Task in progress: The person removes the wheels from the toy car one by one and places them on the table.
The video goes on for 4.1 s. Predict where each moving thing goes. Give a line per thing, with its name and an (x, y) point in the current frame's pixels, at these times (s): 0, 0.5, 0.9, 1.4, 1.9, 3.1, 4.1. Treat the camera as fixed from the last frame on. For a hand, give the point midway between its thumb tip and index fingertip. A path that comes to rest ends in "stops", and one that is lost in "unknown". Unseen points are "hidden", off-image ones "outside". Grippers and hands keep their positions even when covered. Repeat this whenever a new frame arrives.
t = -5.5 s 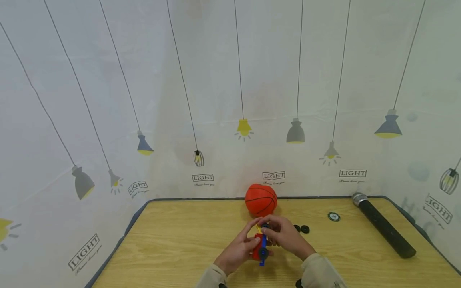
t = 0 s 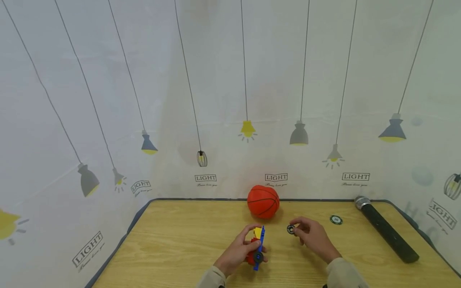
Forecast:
black toy wheel: (292, 229) (299, 236) (305, 239) (312, 240) (314, 238) (315, 231) (316, 233)
right hand: (289, 222) (296, 229) (301, 231) (308, 233) (310, 231) (312, 224) (315, 226)

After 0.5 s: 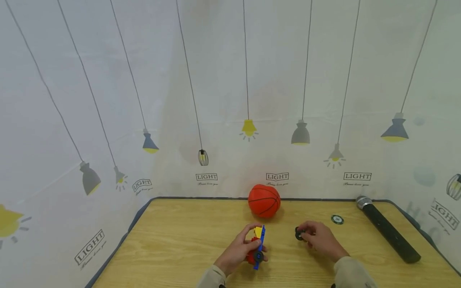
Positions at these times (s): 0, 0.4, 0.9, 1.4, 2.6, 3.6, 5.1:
black toy wheel: (300, 235) (306, 238) (313, 239) (315, 238) (316, 231) stops
right hand: (297, 228) (302, 231) (309, 232) (311, 231) (313, 224) (316, 226) (313, 219)

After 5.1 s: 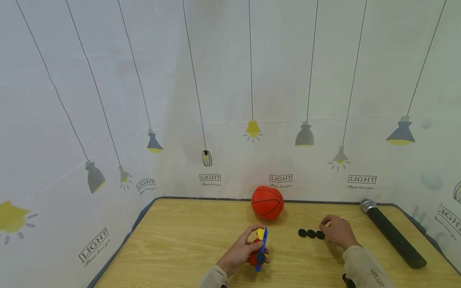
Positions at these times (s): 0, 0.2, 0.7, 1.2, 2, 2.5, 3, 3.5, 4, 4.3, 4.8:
right hand: (317, 221) (312, 220) (303, 223) (299, 225) (285, 232) (280, 235) (274, 238) (273, 246) (265, 246) (264, 246) (261, 251)

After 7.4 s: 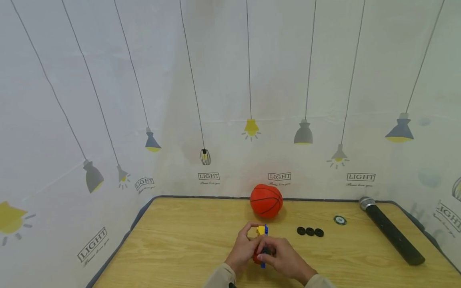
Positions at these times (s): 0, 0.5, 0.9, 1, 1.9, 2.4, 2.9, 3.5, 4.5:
red, yellow and blue toy car: (262, 245) (254, 239) (254, 240) (255, 240) (256, 238) (257, 240) (259, 240) (262, 245) (264, 250)
black toy wheel: (266, 252) (276, 243) (279, 240) (281, 239) (307, 233) (317, 236) (322, 236) (327, 233) (329, 234)
left hand: (261, 224) (255, 218) (255, 218) (255, 218) (252, 218) (258, 223) (260, 229) (263, 238) (264, 243)
right hand: (256, 248) (265, 239) (272, 233) (275, 232) (300, 226) (312, 230) (318, 230) (323, 226) (326, 228)

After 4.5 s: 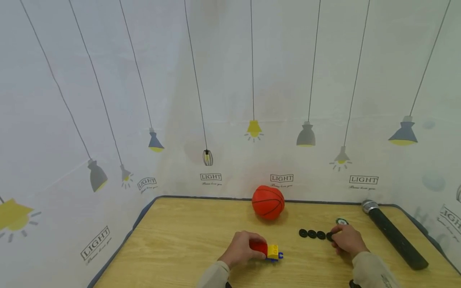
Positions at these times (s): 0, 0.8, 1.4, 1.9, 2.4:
red, yellow and blue toy car: (265, 251) (266, 252) (268, 251) (268, 248) (269, 242)
left hand: (265, 244) (265, 245) (268, 244) (267, 242) (259, 236)
right hand: (328, 231) (326, 225) (275, 241) (276, 243) (278, 238)

